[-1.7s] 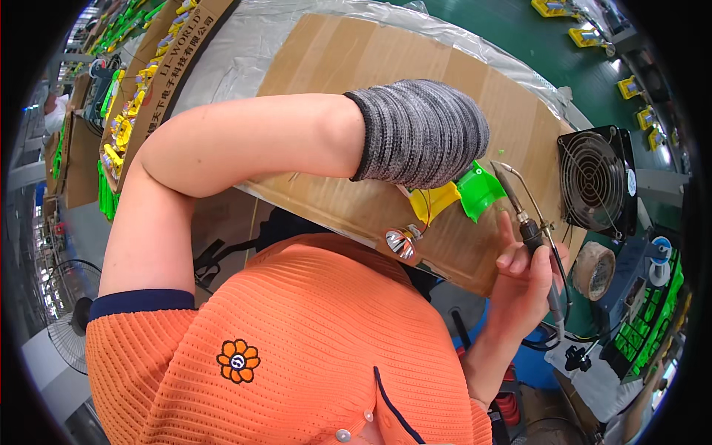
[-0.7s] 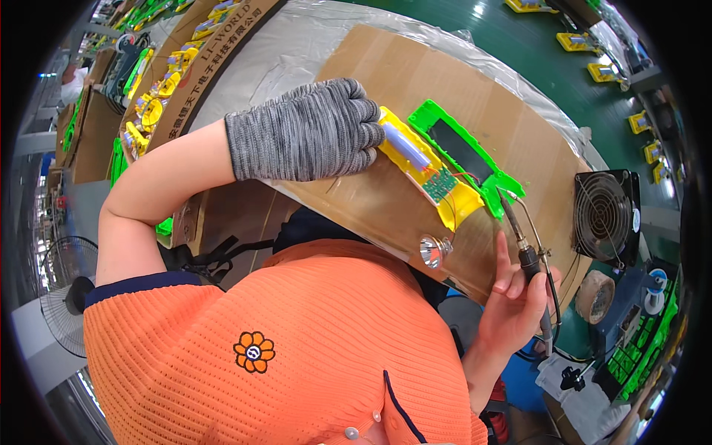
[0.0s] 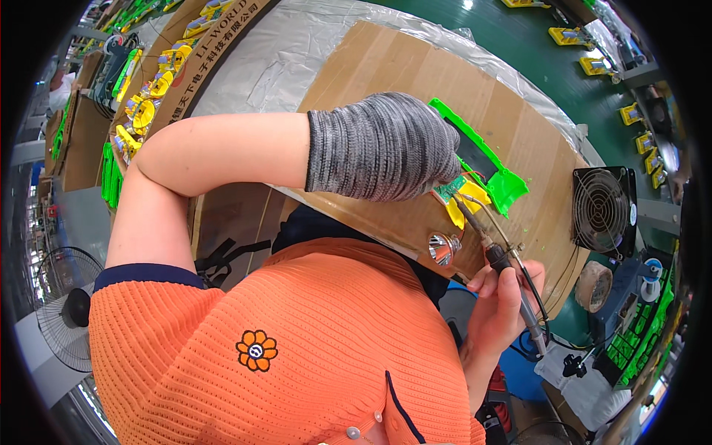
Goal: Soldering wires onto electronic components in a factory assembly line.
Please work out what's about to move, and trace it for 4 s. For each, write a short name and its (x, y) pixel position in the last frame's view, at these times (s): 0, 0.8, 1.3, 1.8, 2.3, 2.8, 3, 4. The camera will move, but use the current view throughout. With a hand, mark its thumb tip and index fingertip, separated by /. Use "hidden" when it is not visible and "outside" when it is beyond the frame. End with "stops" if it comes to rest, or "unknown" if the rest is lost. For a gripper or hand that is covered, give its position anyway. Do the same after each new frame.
soldering iron: (497, 258) (485, 255) (537, 260) (560, 256) (557, 250) (559, 245) stops
yellow flashlight housing with circuit board: (454, 192) (454, 192) (454, 192) (442, 183) outside outside stops
green plastic cover with solar panel: (478, 158) (478, 158) (478, 158) (478, 172) outside outside stops
left hand: (423, 178)/(425, 173) (425, 178)/(422, 169) (427, 179)/(423, 170) (434, 157)/(463, 145) (425, 3)/outside (169, 60)/(214, 7) (178, 59)/(218, 3) (147, 190)/(129, 170)
right hand: (510, 269)/(511, 270) (494, 268)/(502, 268) (545, 274)/(547, 274) (566, 271)/(561, 273) (563, 262)/(557, 269) (560, 261)/(556, 265) (563, 259)/(558, 264) (570, 258)/(564, 261)

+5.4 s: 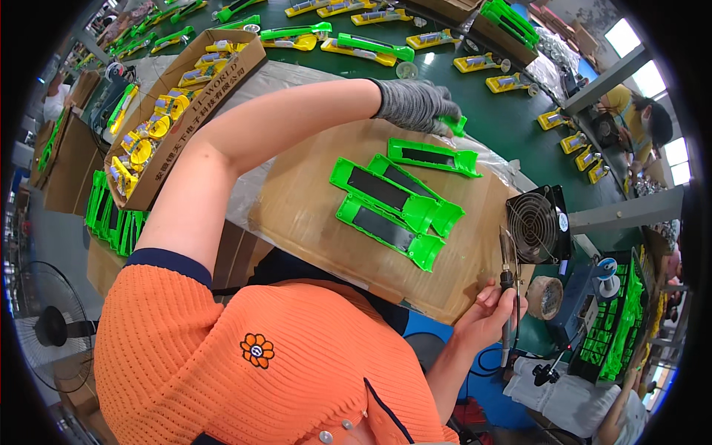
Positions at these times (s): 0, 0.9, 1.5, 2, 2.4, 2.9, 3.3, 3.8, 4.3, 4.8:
soldering iron: (507, 280) (506, 284) (506, 287) (504, 289) (503, 284) (488, 293) (431, 277) (418, 267) (413, 266) (464, 277)
green plastic cover with solar panel: (384, 192) (429, 189) (403, 177) stops
green plastic cover frame: (447, 121) (416, 115) stops
yellow flashlight housing with circuit board: (380, 17) (380, 17) (380, 17) outside (385, 222) (359, 235) stops
left hand: (448, 140)/(455, 119) (421, 221)/(427, 207) outside (365, 4)/(360, 0) (315, 225)/(342, 196) (343, 230)/(358, 215) (350, 228)/(352, 222) (346, 229)/(348, 218) (360, 225)/(358, 214) (351, 232)/(358, 223)
right hand: (511, 292)/(508, 298) (512, 295)/(508, 299) (512, 298)/(508, 302) (509, 299)/(506, 302) (510, 299)/(508, 300) (499, 309)/(494, 308) (446, 280)/(448, 281) (431, 271)/(437, 268) (425, 270)/(433, 267) (478, 282)/(474, 282)

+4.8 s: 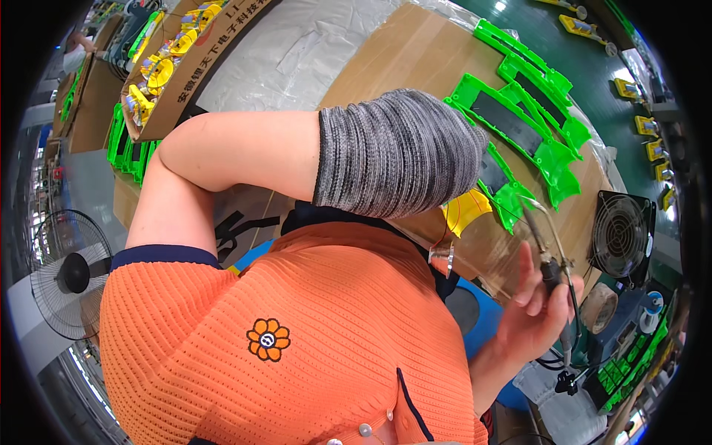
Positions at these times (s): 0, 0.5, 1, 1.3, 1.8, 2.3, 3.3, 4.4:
soldering iron: (551, 274) (572, 284) (560, 254) (540, 239) (526, 242) (525, 238) (554, 267) (542, 281)
green plastic cover with solar panel: (498, 180) (498, 180) (498, 180) (496, 208) (494, 218) stops
left hand: (438, 186)/(448, 175) (477, 199)/(494, 186) (468, 123)/(481, 112) (472, 168)/(476, 165) (470, 168)/(465, 163) (463, 169)/(462, 163) (470, 167)/(466, 159) (488, 218)/(493, 208)
right hand: (564, 285)/(559, 284) (580, 299)/(574, 307) (570, 271)/(568, 268) (553, 251)/(554, 249) (540, 247)/(544, 250) (540, 241)/(543, 246) (564, 279)/(565, 273) (553, 290)/(557, 288)

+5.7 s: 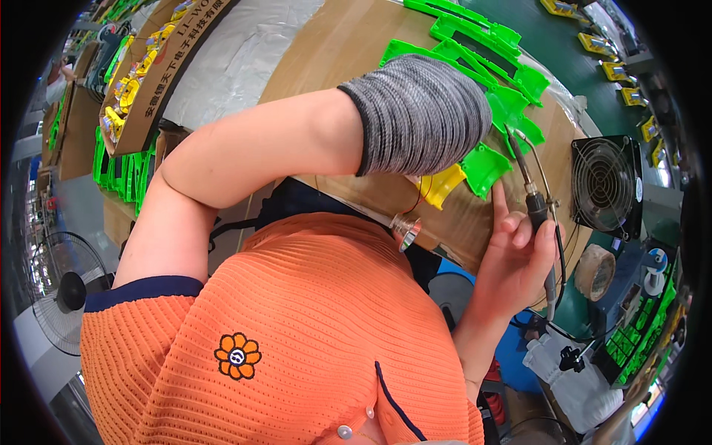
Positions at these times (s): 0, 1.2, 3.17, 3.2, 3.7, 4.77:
soldering iron: (536, 207) (551, 244) (477, 238) (481, 239) (548, 239) (552, 246)
green plastic cover with solar panel: (481, 166) (481, 166) (481, 166) (481, 166) (457, 138) outside
yellow flashlight housing with circuit board: (437, 182) (437, 182) (437, 182) (437, 182) (437, 182) outside
left hand: (436, 151)/(450, 141) (348, 114)/(390, 110) (395, 161)/(401, 156) (395, 161)/(400, 154) (420, 118)/(432, 100) outside
right hand: (549, 228)/(543, 224) (561, 259)/(550, 264) (494, 250)/(506, 247) (497, 251)/(508, 248) (557, 251)/(553, 249) (561, 261)/(555, 262)

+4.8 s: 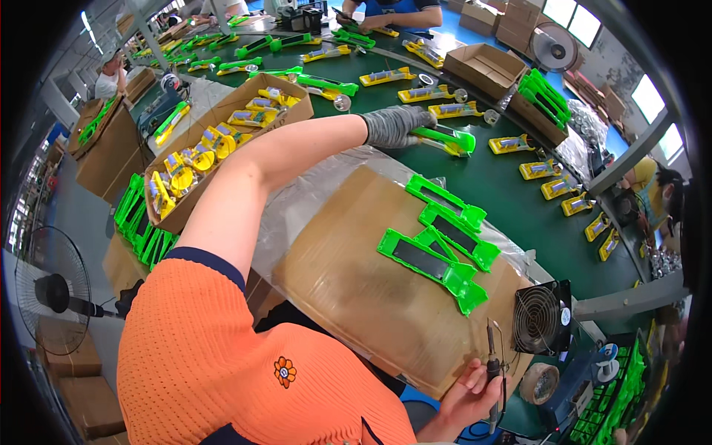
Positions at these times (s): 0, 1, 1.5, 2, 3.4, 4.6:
soldering iron: (493, 369) (509, 315) (514, 318) (507, 344) (430, 352) (418, 342)
green plastic cover with solar panel: (444, 137) (424, 126) (424, 126) (424, 126) hidden hidden
yellow flashlight housing with circuit board: (439, 146) (409, 131) (409, 131) (409, 131) hidden hidden
yellow flashlight housing with circuit board: (387, 77) (387, 77) (405, 72) (378, 307) (369, 314) (369, 314)
left hand: (421, 145)/(435, 129) (436, 101)/(437, 98) (402, 85)/(401, 79) (337, 282)/(365, 267) (370, 298)/(375, 292) (369, 300)/(379, 290)
right hand: (500, 379)/(496, 380) (513, 322)/(509, 327) (527, 317)/(510, 314) (513, 355)/(505, 358) (443, 360)/(445, 356) (426, 346)/(433, 349)

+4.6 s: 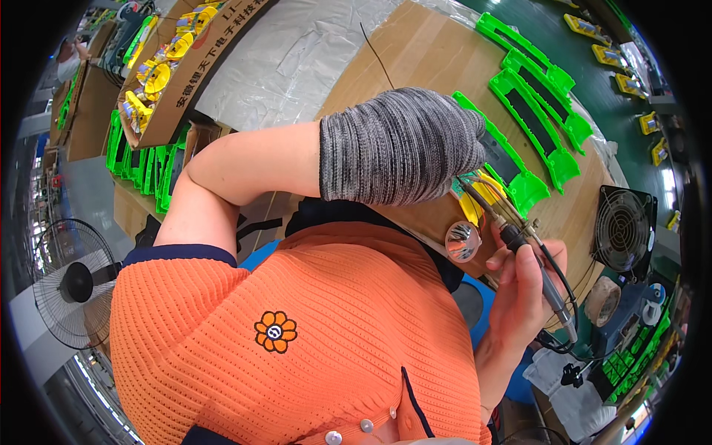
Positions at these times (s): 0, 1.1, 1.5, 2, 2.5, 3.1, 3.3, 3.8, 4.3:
soldering iron: (513, 239) (570, 259) (555, 226) (535, 236) (532, 234) (556, 259) (555, 265) (556, 260) (554, 266)
green plastic cover with solar panel: (503, 159) (503, 159) (513, 189) (510, 209) (510, 209) (510, 209) (516, 220) (523, 225) (523, 231)
left hand: (450, 176)/(464, 162) (484, 218)/(499, 208) (472, 140)/(474, 135) (471, 160)/(471, 158) (463, 165)/(470, 162) (467, 168)/(473, 162) (475, 173)/(477, 165) (495, 214)/(504, 203) (493, 205)/(497, 200)
right hand: (525, 248)/(530, 251) (581, 276)/(576, 274) (569, 241)/(568, 233) (549, 242)/(552, 243) (548, 239)/(550, 241) (566, 273)/(567, 265) (566, 280)/(566, 273) (570, 281)/(563, 276) (566, 273)/(571, 274)

